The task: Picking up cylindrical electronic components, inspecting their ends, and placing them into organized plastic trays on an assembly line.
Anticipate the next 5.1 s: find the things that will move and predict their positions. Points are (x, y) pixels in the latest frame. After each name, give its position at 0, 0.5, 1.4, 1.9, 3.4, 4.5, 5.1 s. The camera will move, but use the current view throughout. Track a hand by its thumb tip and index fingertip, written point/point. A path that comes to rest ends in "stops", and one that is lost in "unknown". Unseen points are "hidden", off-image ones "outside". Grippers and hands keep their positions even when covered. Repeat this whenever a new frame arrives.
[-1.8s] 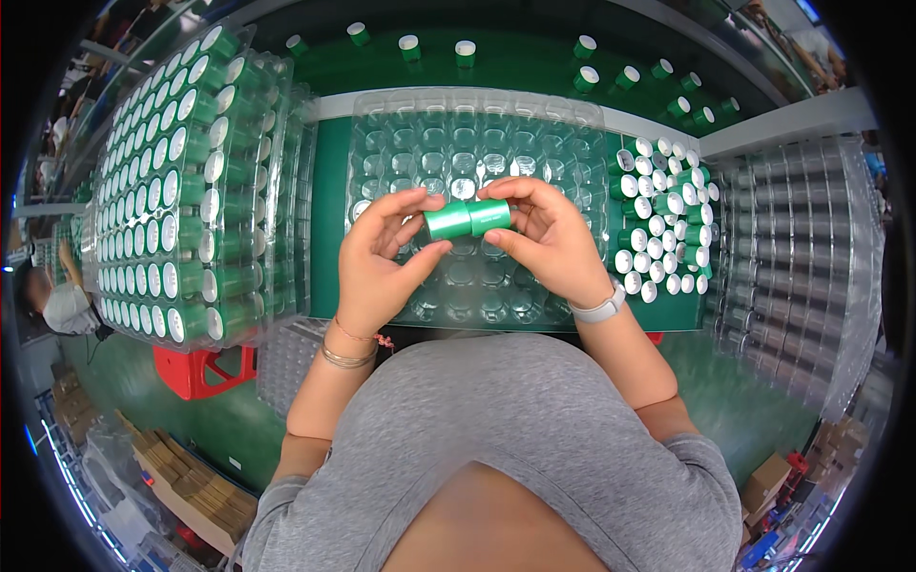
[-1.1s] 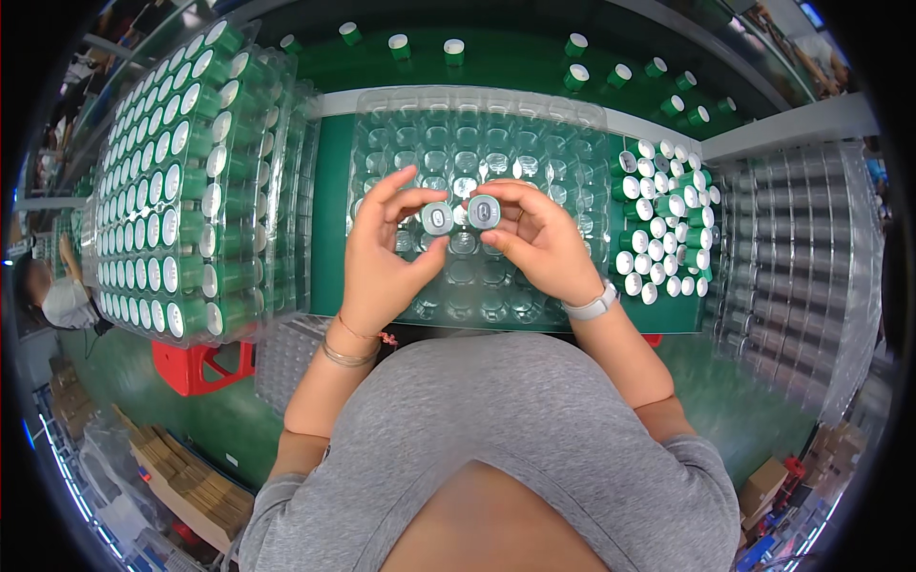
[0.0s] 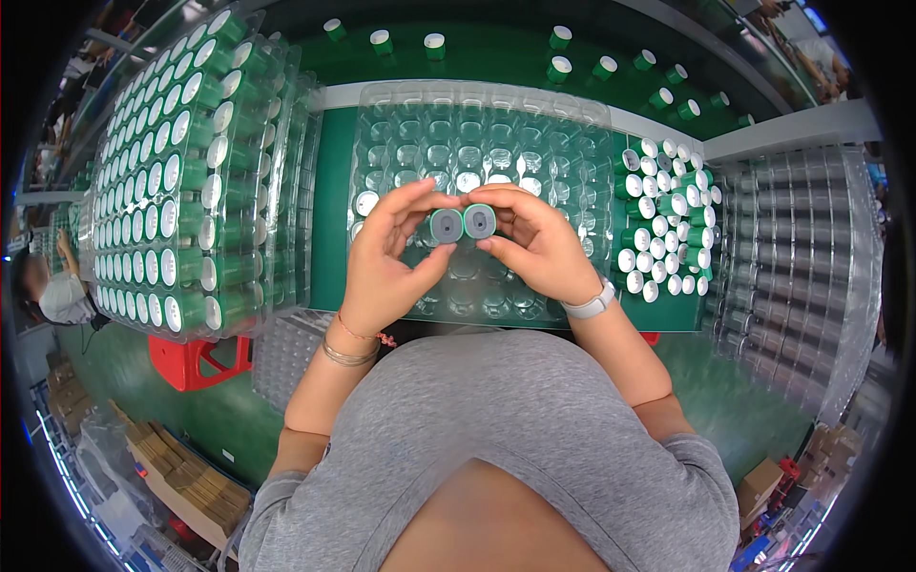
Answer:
green cylindrical component: (447, 226) (443, 222) (449, 226) (446, 227) (368, 176) stops
green cylindrical component: (479, 222) (482, 218) (484, 220) (480, 222) (408, 229) (446, 225) (440, 235)
left hand: (451, 249)/(435, 178) (449, 249)/(461, 236) (449, 248)/(434, 210) (445, 248)/(428, 206) (414, 254)/(374, 201) (448, 243)/(414, 224) (446, 253)/(393, 222)
right hand: (485, 245)/(468, 200) (485, 244)/(470, 196) (487, 248)/(472, 198) (485, 247)/(468, 199) (429, 228)/(404, 199) (455, 205)/(432, 204) (498, 182)/(477, 193)

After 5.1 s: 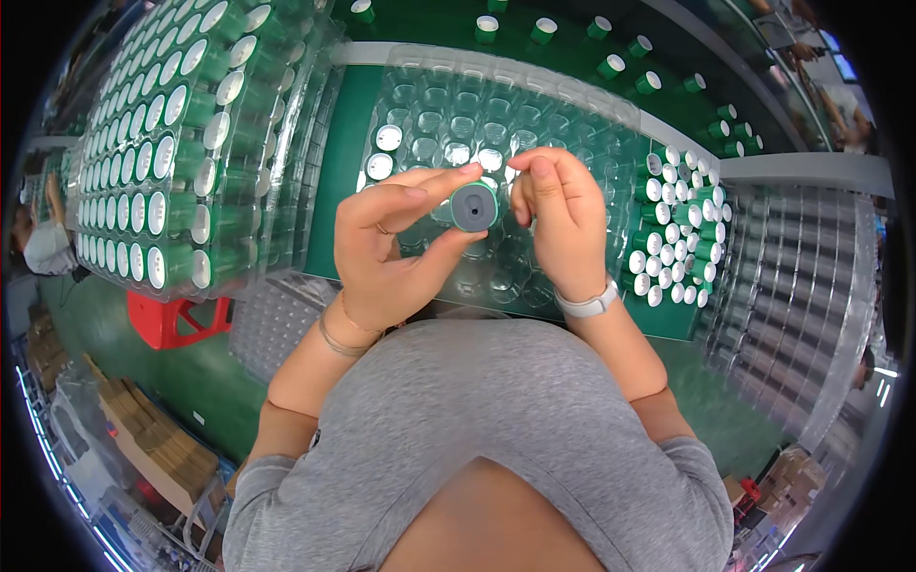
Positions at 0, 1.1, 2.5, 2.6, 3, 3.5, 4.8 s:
green cylindrical component: (474, 207) (470, 169) (482, 178) (486, 182) (489, 191) (488, 194) (472, 162)
left hand: (472, 228)/(429, 186) (466, 189)/(442, 167) (482, 198)/(446, 159) (478, 204)/(433, 159) (487, 221)/(430, 161) (482, 212)/(438, 157) (470, 182)/(439, 125)
right hand: (534, 162)/(507, 170) (485, 158)/(461, 146) (509, 158)/(471, 151) (513, 163)/(476, 153) (523, 191)/(486, 158) (505, 207)/(488, 159) (497, 152)/(460, 132)

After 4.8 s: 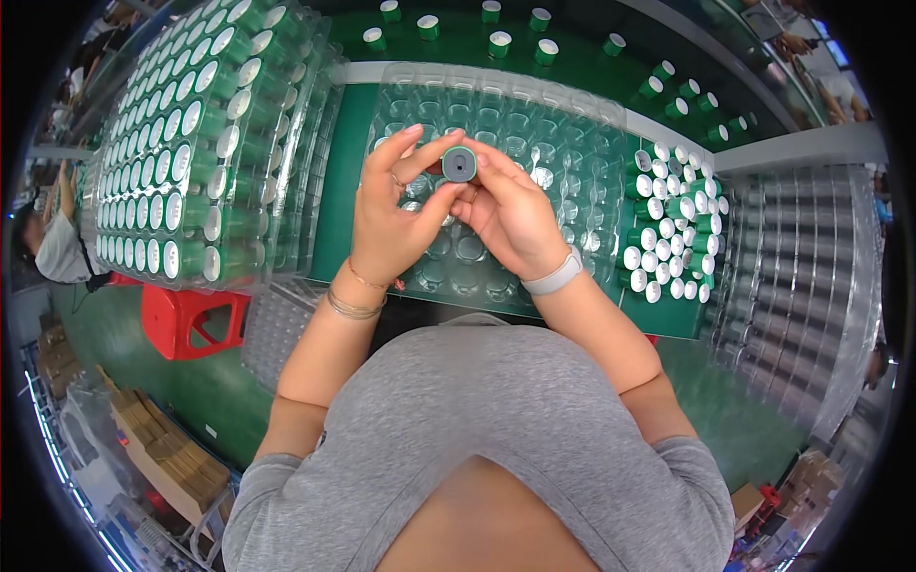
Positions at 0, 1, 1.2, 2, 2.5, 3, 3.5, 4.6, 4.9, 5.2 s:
green cylindrical component: (458, 164) (447, 166) (447, 170) (458, 157) (381, 120) (382, 126) hidden (390, 122) stops
green cylindrical component: (663, 71) (663, 71) (663, 71) (663, 71) (663, 71) (663, 71) (663, 71) (631, 46) (626, 49) (622, 44)
left hand: (458, 185)/(423, 131) (450, 183)/(418, 190) (450, 186)/(418, 193) (435, 195)/(401, 140) (427, 208)/(377, 140) (416, 209)/(378, 146) (417, 170)/(398, 122) (383, 136)/(390, 111) stops
right hand: (484, 156)/(450, 140) (469, 156)/(436, 143) (468, 157)/(437, 144) (483, 149)/(460, 146) (386, 145)/(397, 110) (430, 96)/(432, 56) (648, 65)/(654, 42) (634, 71)/(614, 38) (625, 66)/(616, 45) (624, 63)/(614, 35)

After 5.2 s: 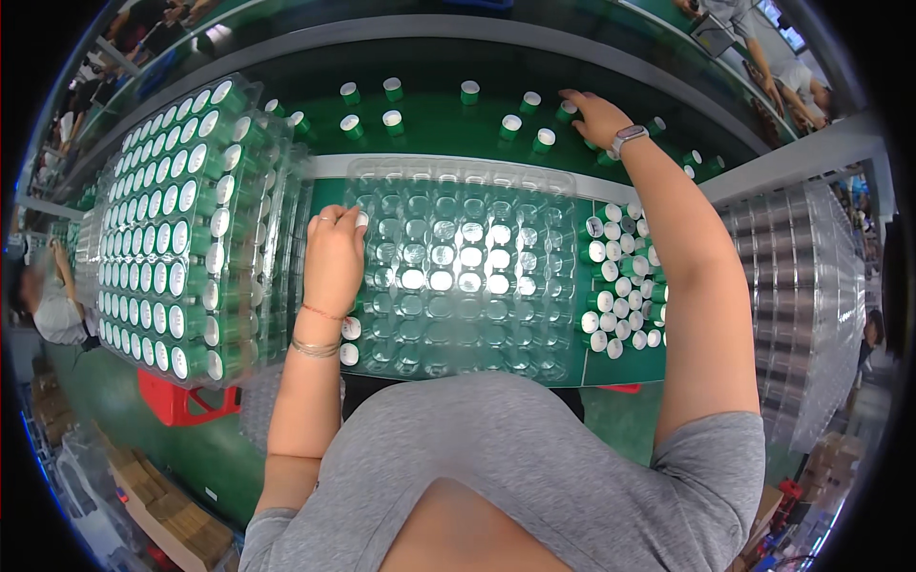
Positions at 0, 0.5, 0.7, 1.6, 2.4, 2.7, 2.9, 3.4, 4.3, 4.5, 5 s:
green cylindrical component: (567, 110) (541, 101) (541, 101) (443, 276) (405, 291) (408, 293) (410, 293) (393, 302) (413, 284) (402, 291) (395, 290)
green cylindrical component: hidden (580, 124) (568, 145) (453, 326) (439, 290) (438, 293) (430, 297) (415, 306) (406, 302) (415, 291) (427, 292)
green cylindrical component: hidden hidden hidden hidden hidden hidden hidden hidden (402, 162) (424, 141) (717, 35)
left hand: (357, 228)/(357, 211) (359, 252)/(344, 216) (357, 269)/(342, 232) (420, 293)/(427, 262) (415, 313)/(401, 275) (416, 312)/(404, 276) (417, 312)/(405, 277) (408, 318)/(396, 284) (420, 303)/(407, 278) stops
right hand: (575, 121)/(563, 94) (576, 133)/(563, 93) (551, 121)/(544, 78) (444, 304)/(437, 254) (437, 311)/(429, 270) (436, 313)/(427, 273) unknown

